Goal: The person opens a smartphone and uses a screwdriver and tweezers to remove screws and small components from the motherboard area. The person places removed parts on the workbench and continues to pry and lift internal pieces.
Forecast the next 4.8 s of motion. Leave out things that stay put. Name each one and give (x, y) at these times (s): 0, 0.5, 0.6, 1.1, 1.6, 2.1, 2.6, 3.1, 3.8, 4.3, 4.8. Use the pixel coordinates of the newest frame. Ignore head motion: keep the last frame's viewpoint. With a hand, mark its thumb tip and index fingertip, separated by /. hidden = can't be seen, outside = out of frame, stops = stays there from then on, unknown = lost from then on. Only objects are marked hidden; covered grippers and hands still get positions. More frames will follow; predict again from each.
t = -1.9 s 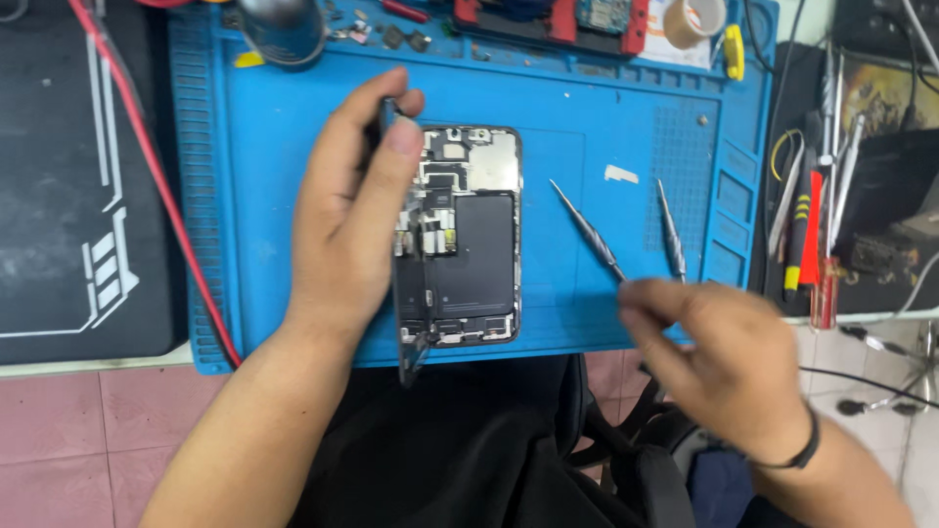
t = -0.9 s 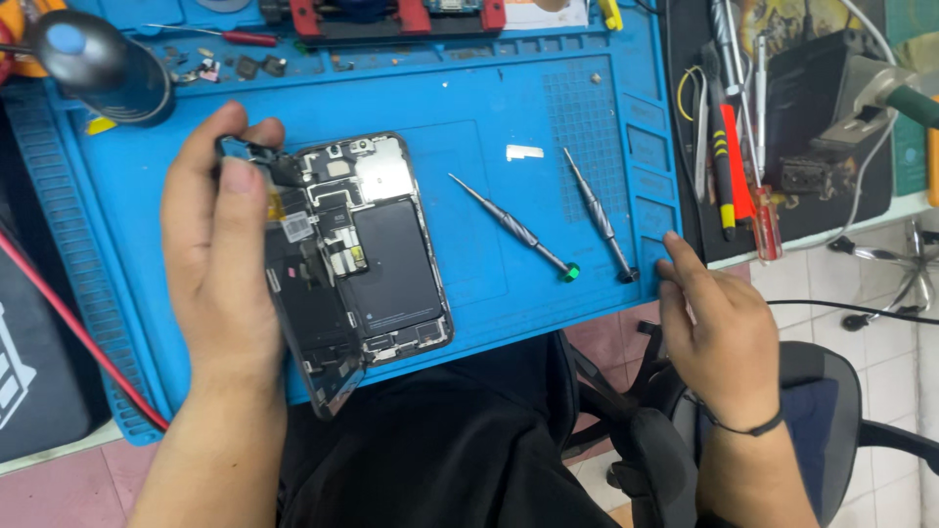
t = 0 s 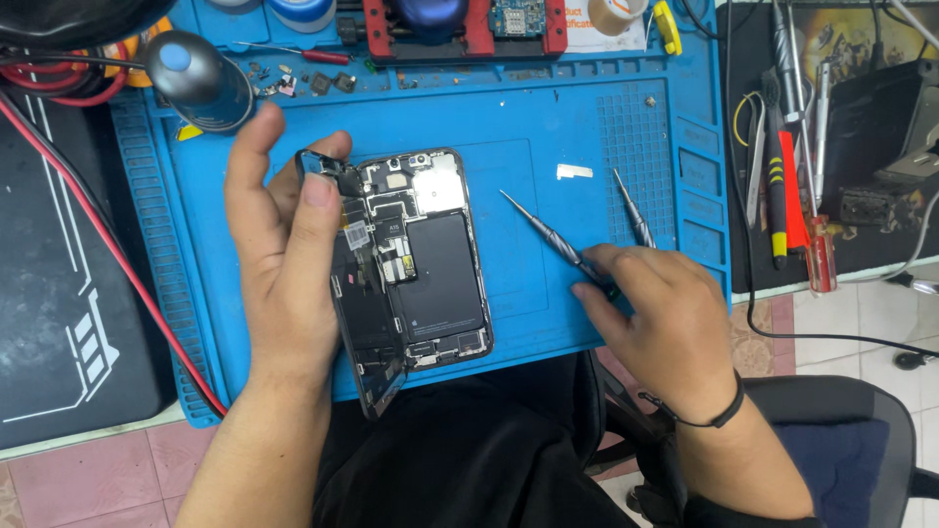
precision screwdriver with green cap: (558, 243) (603, 198) (609, 180) (608, 154) (601, 171) (503, 203) (496, 210) (493, 214) stops
left hand: (319, 195)/(274, 123) (336, 201)/(329, 157) (344, 199)/(344, 174) (351, 201)/(351, 179) (367, 206)/(363, 176) (397, 201)/(394, 164) (396, 201)/(391, 171) (395, 207)/(392, 170) stops
right hand: (579, 289)/(593, 259) (617, 218)/(624, 209) (623, 194)/(632, 197) (623, 168)/(633, 170) (623, 190)/(627, 179) (551, 210)/(530, 203) (538, 208)/(520, 209) (533, 208)/(514, 228) stops

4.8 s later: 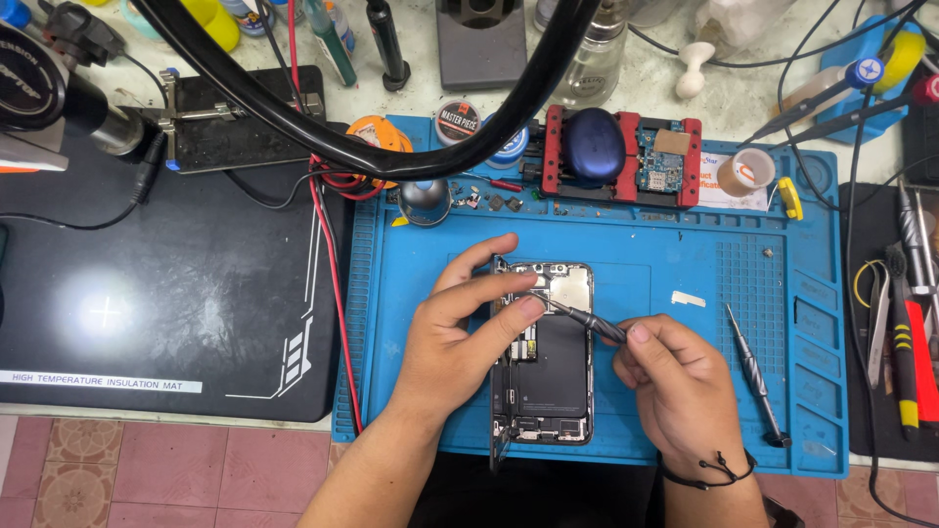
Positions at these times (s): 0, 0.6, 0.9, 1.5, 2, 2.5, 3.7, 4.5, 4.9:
precision screwdriver with green cap: (603, 329) (694, 314) (665, 285) (593, 278) (567, 268) (558, 268) (657, 258) stops
left hand: (536, 314)/(536, 281) (528, 297)/(504, 233) (523, 293)/(507, 236) (524, 290)/(504, 235) (523, 290)/(506, 234) (523, 290)/(506, 234) (534, 301)/(531, 270) (538, 307)/(536, 280) (540, 309)/(536, 285)
right hand: (639, 331)/(616, 339) (733, 331)/(737, 312) (678, 286)/(692, 271) (608, 268)/(625, 258) (581, 259)/(596, 249) (573, 260)/(594, 252) (701, 258)/(704, 237) stops

